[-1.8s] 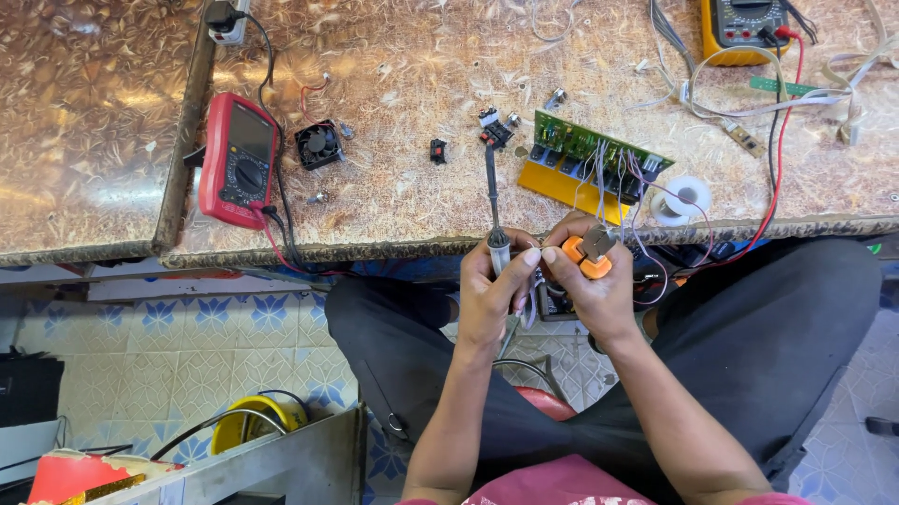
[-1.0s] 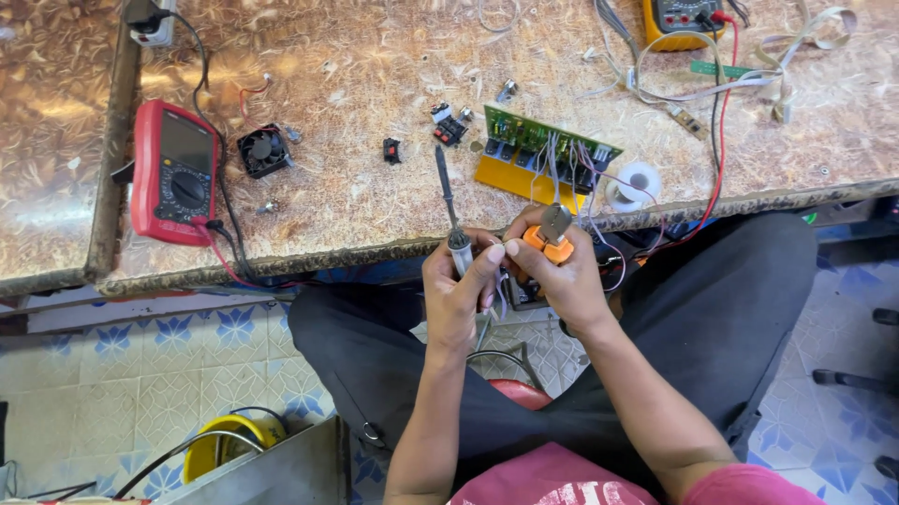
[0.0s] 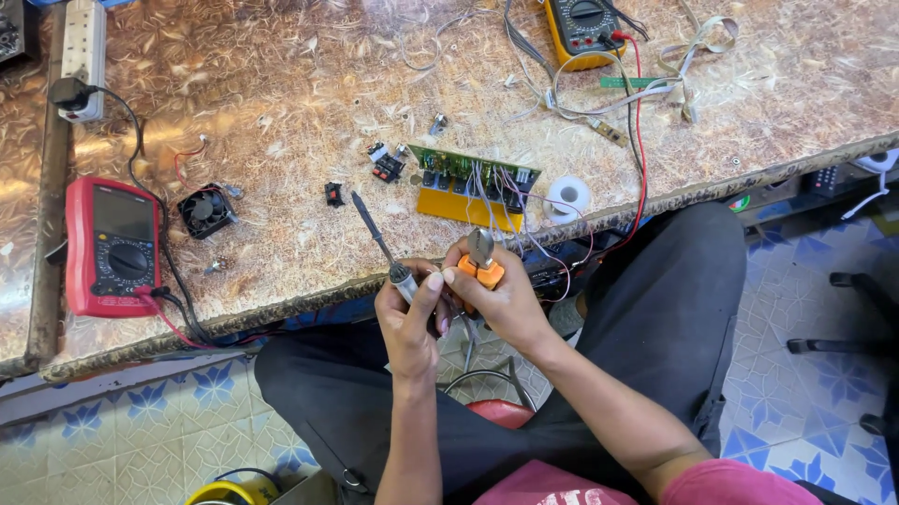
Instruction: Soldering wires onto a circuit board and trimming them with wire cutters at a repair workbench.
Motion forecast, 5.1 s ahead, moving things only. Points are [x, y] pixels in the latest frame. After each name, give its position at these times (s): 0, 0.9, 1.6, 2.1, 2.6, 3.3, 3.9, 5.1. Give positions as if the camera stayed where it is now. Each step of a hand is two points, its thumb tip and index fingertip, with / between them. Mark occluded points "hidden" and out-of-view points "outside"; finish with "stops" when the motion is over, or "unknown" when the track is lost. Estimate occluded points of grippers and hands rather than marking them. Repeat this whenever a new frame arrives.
soldering iron with grey handle: [395, 268] [385, 250] [369, 248] stops
orange-handled wire cutters: [480, 265] [496, 246] [502, 237] stops
thin grey wire: [452, 304] [454, 280] [449, 263] [452, 267] stops
left hand: [437, 279]/[437, 276] [424, 252]/[424, 251] [403, 239]/[403, 239] stops
right hand: [443, 275]/[442, 268] [463, 256]/[463, 253] [475, 243]/[475, 244] stops

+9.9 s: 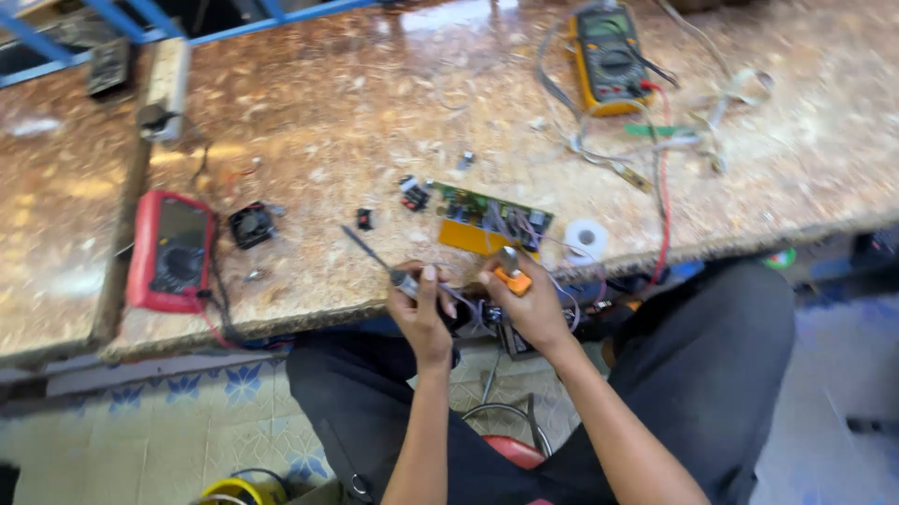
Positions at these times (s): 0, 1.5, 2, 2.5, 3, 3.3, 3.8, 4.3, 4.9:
orange-handled wire cutters: [513, 275] [510, 290] [542, 307] [654, 279] [666, 275] [660, 277] stops
right hand: [481, 275]/[482, 272] [475, 288]/[486, 279] [556, 295]/[518, 294] [672, 267]/[652, 258] [662, 247]/[643, 244] [659, 250]/[636, 248] [654, 257]/[635, 253] [657, 255]/[640, 252] [647, 254]/[636, 250]

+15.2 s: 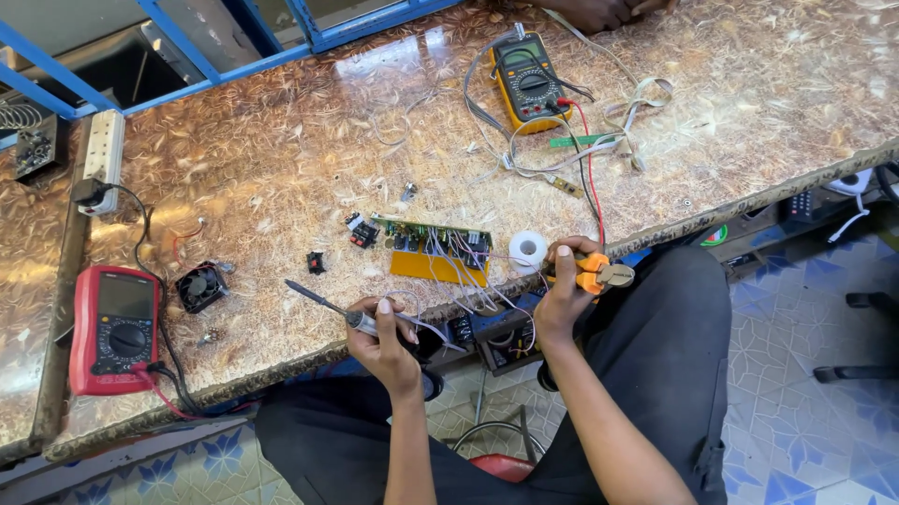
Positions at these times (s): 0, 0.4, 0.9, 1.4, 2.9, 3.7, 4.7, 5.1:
soldering iron with grey handle: [350, 317] [349, 315] [350, 316] [349, 317] [343, 348] [368, 338] [383, 333] [385, 332]
orange-handled wire cutters: [596, 275] [595, 273] [595, 275] [595, 275] [580, 293] [457, 331] stops
thin grey wire: [428, 327] [427, 326] [427, 325] [428, 326] [415, 373] [416, 378] [425, 379] [418, 392]
left hand: [378, 303]/[383, 304] [379, 303]/[382, 303] [378, 303]/[383, 303] [378, 304]/[381, 304] [381, 332]/[382, 332] [407, 331]/[407, 328] [416, 333]/[419, 332] [421, 339]/[427, 337]
right hand: [565, 246]/[563, 250] [565, 247]/[562, 250] [564, 246]/[561, 250] [565, 247]/[561, 251] [540, 274]/[544, 262] [433, 331]/[432, 313] [449, 322]/[450, 320] [448, 337]/[434, 322]

